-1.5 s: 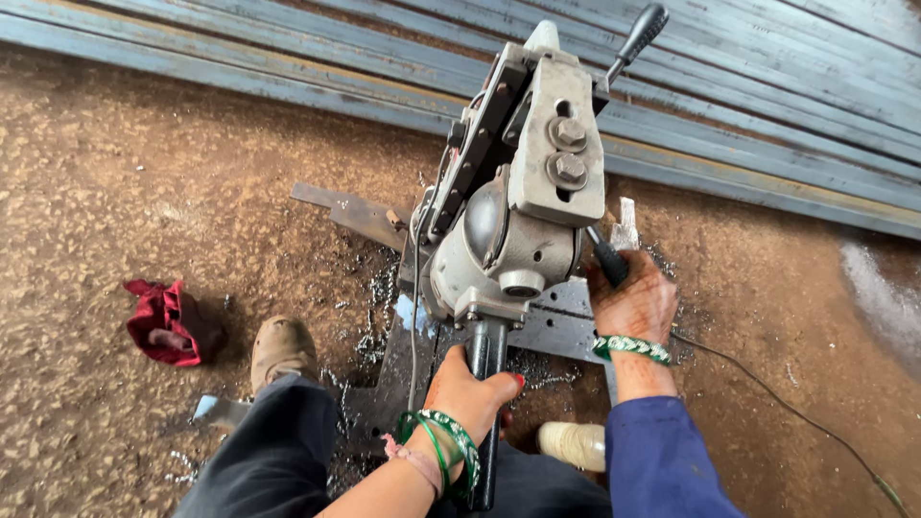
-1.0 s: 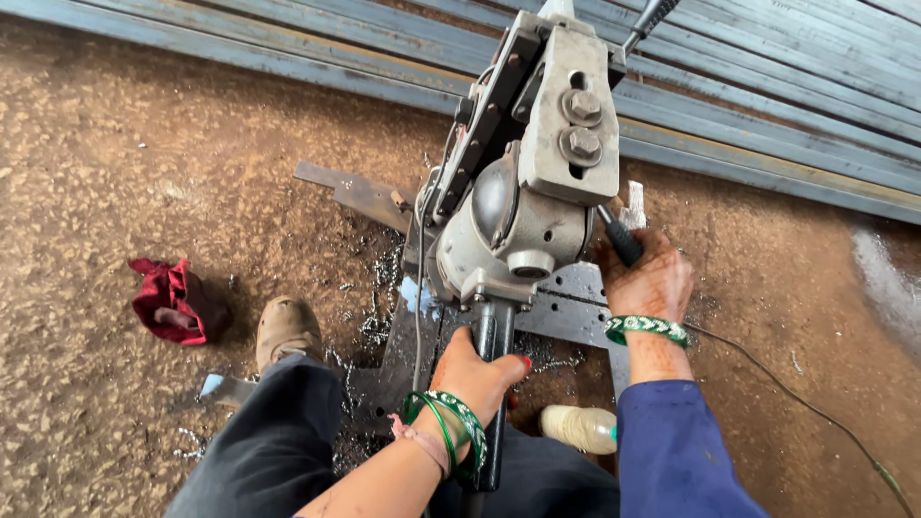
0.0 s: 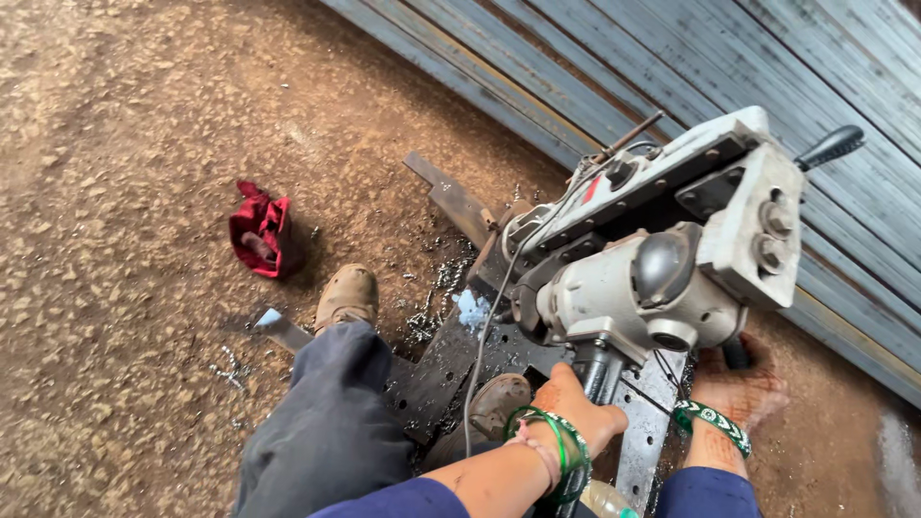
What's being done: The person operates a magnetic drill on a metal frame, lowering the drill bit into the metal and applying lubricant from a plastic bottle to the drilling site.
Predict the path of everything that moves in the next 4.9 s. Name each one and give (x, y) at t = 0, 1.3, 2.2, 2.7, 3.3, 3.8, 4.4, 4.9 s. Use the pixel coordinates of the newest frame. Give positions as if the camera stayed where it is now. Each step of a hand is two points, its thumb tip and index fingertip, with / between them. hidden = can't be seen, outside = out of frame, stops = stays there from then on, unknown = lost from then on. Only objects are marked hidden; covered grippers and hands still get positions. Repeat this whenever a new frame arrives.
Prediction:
right hand: (710, 345)/(739, 337) (723, 356)/(738, 336) (727, 347)/(742, 333) (727, 347)/(742, 332) (707, 337)/(734, 316) (725, 331)/(732, 319) (723, 325)/(731, 321) (722, 321)/(728, 319)

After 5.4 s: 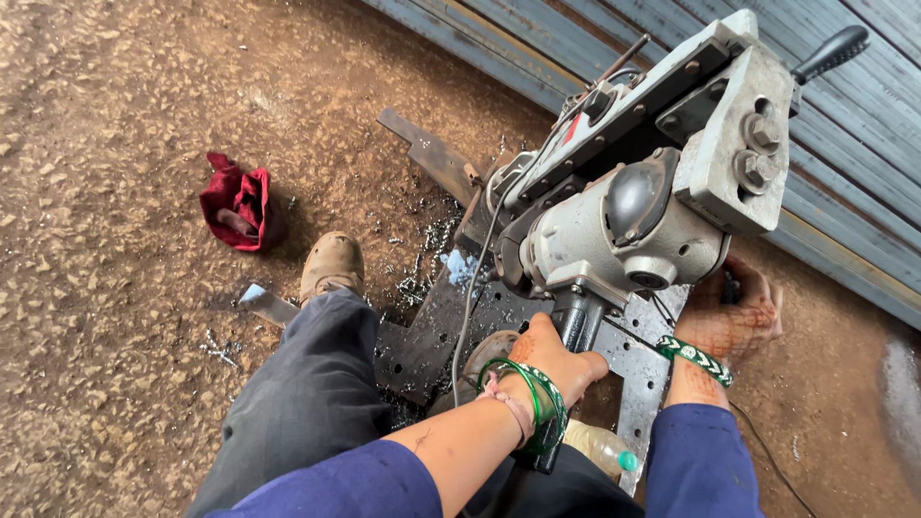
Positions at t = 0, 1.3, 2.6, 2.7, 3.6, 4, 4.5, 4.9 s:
grey magnetic drill: (630, 193) (631, 187) (630, 186) (634, 185) (633, 211) stops
left hand: (598, 363)/(550, 343) (606, 331)/(551, 338) (604, 332)/(557, 334) (607, 332)/(561, 336) (561, 304)/(552, 334) (559, 302)/(559, 342) (573, 302)/(569, 347) (566, 305)/(561, 344)
right hand: (716, 269)/(723, 263) (702, 279)/(719, 273) (707, 265)/(727, 260) (715, 262)/(726, 258) (685, 269)/(698, 246) (674, 266)/(693, 249) (669, 268)/(683, 252) (681, 277)/(693, 248)

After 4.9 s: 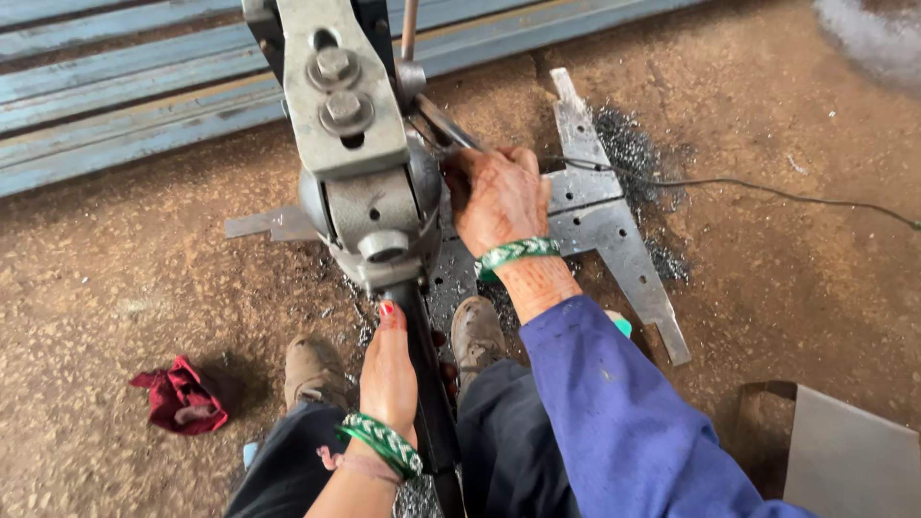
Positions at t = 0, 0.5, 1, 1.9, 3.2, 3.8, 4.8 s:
left hand: (386, 306)/(426, 329) (385, 305)/(422, 310) (379, 302)/(431, 322) (369, 306)/(369, 310) (374, 302)/(373, 305) (437, 308)/(420, 314) (396, 297)/(416, 308)
right hand: (463, 191)/(450, 158) (455, 180)/(445, 159) (464, 175)/(451, 162) (466, 180)/(469, 146) (471, 179)/(470, 144) (473, 169)/(486, 148) (468, 167)/(479, 144)

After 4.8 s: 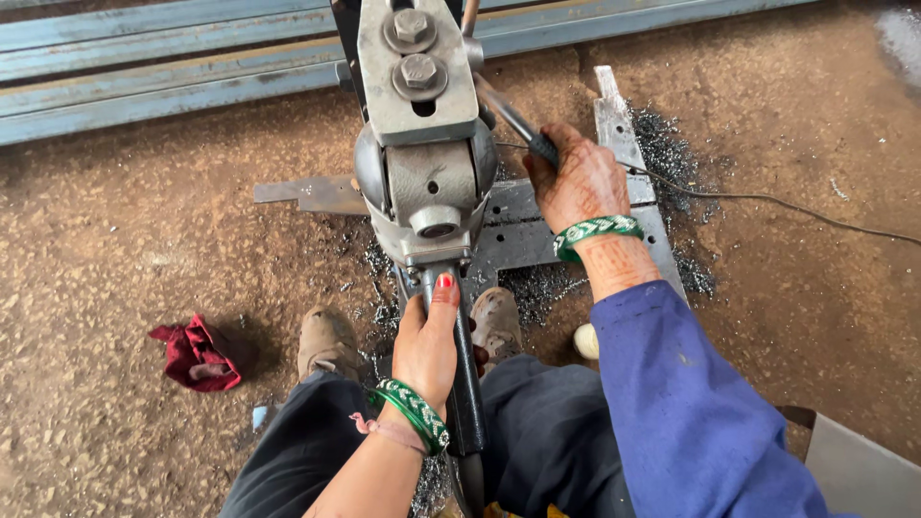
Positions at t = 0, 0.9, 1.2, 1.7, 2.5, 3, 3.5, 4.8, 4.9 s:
left hand: (445, 278)/(460, 292) (461, 285)/(460, 299) (475, 300)/(460, 303) stops

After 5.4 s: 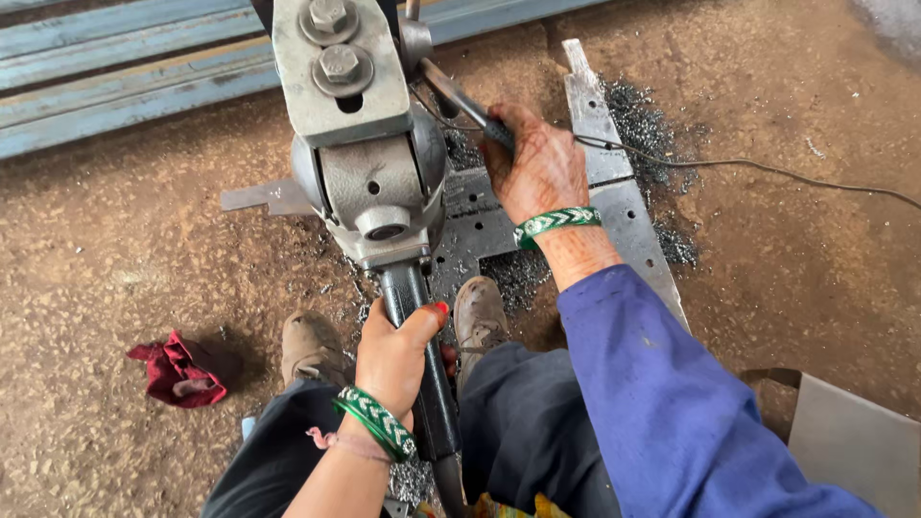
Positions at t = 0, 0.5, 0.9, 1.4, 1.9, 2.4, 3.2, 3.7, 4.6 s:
grey magnetic drill: (366, 151) (366, 151) (364, 151) (364, 151) (362, 153) (370, 157) (361, 155) (376, 153) (390, 151)
left hand: (438, 309)/(426, 303) (438, 307)/(426, 300) (436, 306)/(424, 301) (435, 307)/(424, 298) (436, 307)/(424, 302) (434, 306)/(421, 301) (431, 304)/(417, 301) (429, 285)/(429, 297) (439, 286)/(425, 308)
right hand: (483, 137)/(493, 109) (485, 138)/(495, 111) (483, 137)/(493, 108) (483, 141)/(493, 104) (482, 150)/(500, 139) (484, 145)/(495, 127) (480, 137)/(495, 122) (489, 133)/(507, 140) (491, 132)/(503, 126)

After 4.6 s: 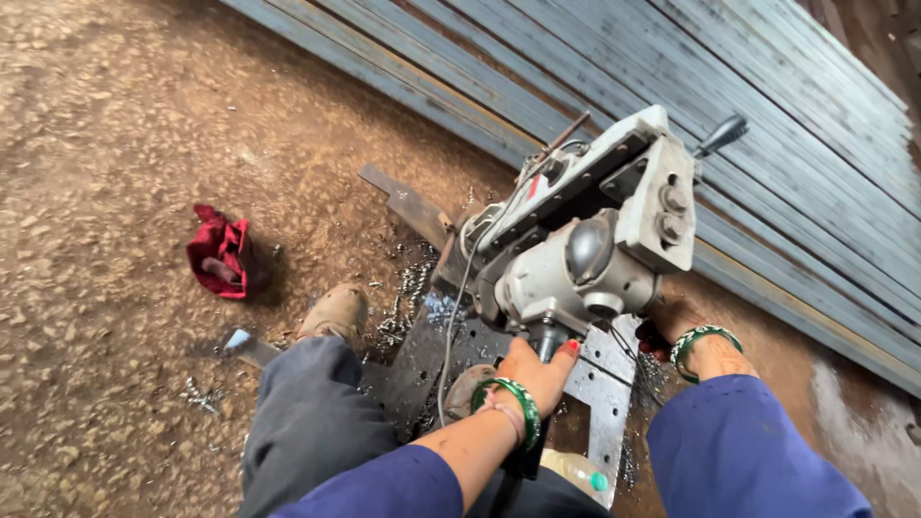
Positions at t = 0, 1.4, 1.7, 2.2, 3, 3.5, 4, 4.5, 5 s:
grey magnetic drill: (578, 242) (596, 240) (596, 238) (591, 242) (600, 237) (597, 238) (593, 234) (584, 235) (585, 231)
left hand: (575, 347)/(524, 351) (585, 375)/(539, 358) (585, 371)/(536, 354) (581, 378)/(532, 361) (587, 376)/(537, 357) (583, 378)/(536, 360) (576, 373)/(529, 355) (569, 326)/(526, 347) (578, 345)/(531, 338)
right hand: (632, 282)/(637, 284) (610, 286)/(613, 283) (607, 285)/(610, 281) (609, 283)/(612, 279) (650, 307)/(652, 301) (655, 308)/(656, 300) (653, 307)/(654, 297) (645, 323)/(654, 316) (645, 309)/(647, 294)

